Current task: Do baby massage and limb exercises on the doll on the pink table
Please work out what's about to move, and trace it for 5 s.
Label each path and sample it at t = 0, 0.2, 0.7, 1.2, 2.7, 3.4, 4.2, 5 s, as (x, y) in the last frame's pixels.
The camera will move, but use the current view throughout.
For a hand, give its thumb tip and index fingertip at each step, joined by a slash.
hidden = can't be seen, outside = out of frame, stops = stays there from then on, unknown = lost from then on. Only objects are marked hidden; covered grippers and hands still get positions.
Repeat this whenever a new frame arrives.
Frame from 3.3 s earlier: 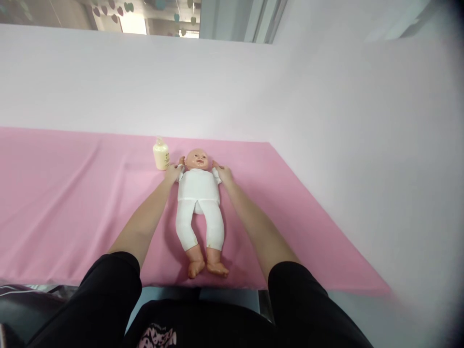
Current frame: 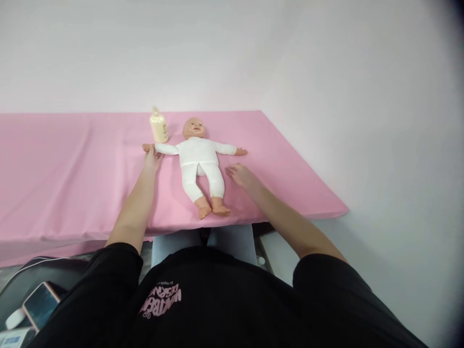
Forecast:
left hand: (151, 144)/(154, 144) (152, 141)/(155, 143) (158, 144)/(156, 144) (189, 159)/(186, 152) (184, 155)/(180, 145) (169, 145)/(162, 142) (187, 159)/(187, 150) (161, 145)/(157, 143)

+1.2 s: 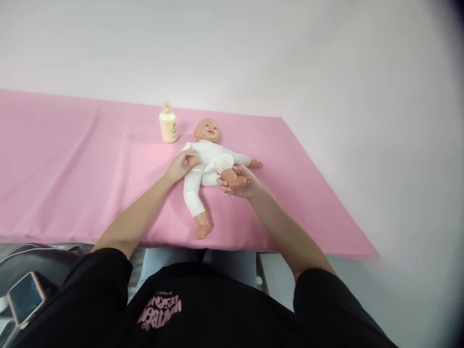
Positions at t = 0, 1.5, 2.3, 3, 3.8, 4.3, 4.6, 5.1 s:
left hand: (196, 165)/(194, 156) (191, 159)/(188, 148) (176, 146)/(169, 141) (194, 164)/(195, 154) (168, 144)/(163, 141) (159, 143)/(159, 143) (186, 155)/(183, 144) (196, 166)/(200, 159)
right hand: (227, 166)/(224, 176) (252, 187)/(234, 191) (241, 195)/(223, 201) (243, 181)/(229, 191) (248, 205)/(228, 212) (245, 227)/(226, 227) (260, 197)/(239, 205) (229, 172)/(222, 180)

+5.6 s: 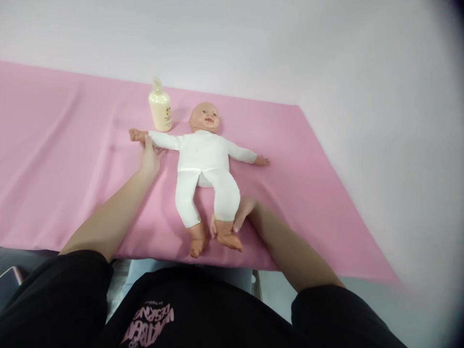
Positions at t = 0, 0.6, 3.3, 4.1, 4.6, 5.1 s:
left hand: (146, 133)/(148, 130) (180, 152)/(179, 134) (143, 133)/(149, 130) (163, 136)/(160, 130) (192, 161)/(190, 148) (152, 132)/(155, 133)
right hand: (238, 236)/(219, 235) (248, 201)/(227, 209) (252, 221)/(229, 225) (265, 210)/(237, 215) (238, 165)/(227, 179) (243, 221)/(220, 225)

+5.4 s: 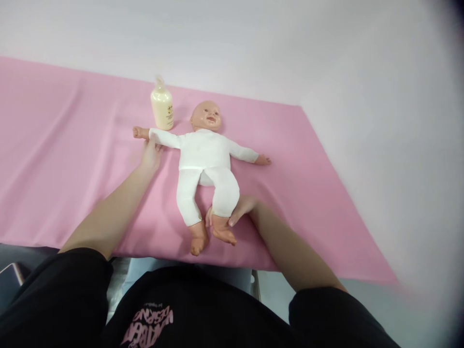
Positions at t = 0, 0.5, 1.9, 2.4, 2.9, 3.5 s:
left hand: (153, 131)/(156, 133) (190, 157)/(188, 143) (173, 143)/(168, 131) (192, 159)/(194, 148) (156, 129)/(154, 132) (160, 132)/(156, 130)

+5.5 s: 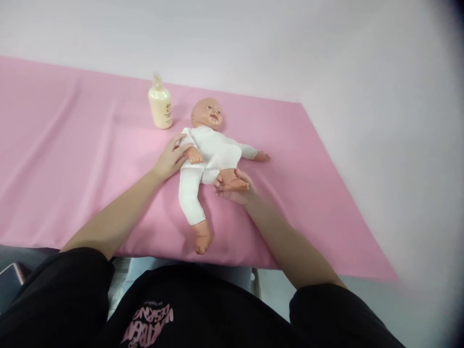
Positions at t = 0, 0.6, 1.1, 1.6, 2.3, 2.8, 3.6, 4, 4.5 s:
left hand: (192, 157)/(191, 146) (173, 138)/(165, 128) (147, 128)/(150, 131) (186, 152)/(183, 138) (156, 131)/(155, 127) (139, 129)/(140, 124) (191, 159)/(196, 149) (157, 130)/(155, 124) (139, 128)/(141, 125)
right hand: (235, 168)/(222, 181) (241, 179)/(223, 192) (230, 228)/(217, 226) (242, 181)/(224, 192) (243, 183)/(223, 195) unknown

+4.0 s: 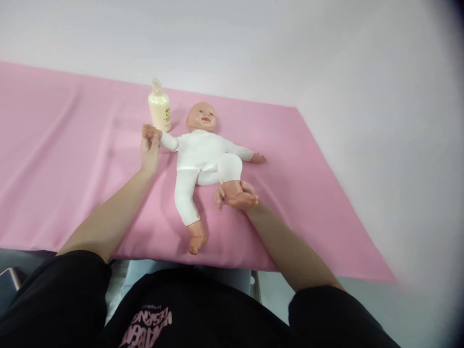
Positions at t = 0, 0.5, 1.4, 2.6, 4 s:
left hand: (157, 133)/(154, 127) (139, 132)/(141, 128) (189, 160)/(193, 149) (165, 140)/(161, 127) unknown
right hand: (242, 182)/(224, 196) (223, 220)/(210, 217) (228, 169)/(217, 180) (251, 203)/(228, 211) (230, 221)/(215, 222)

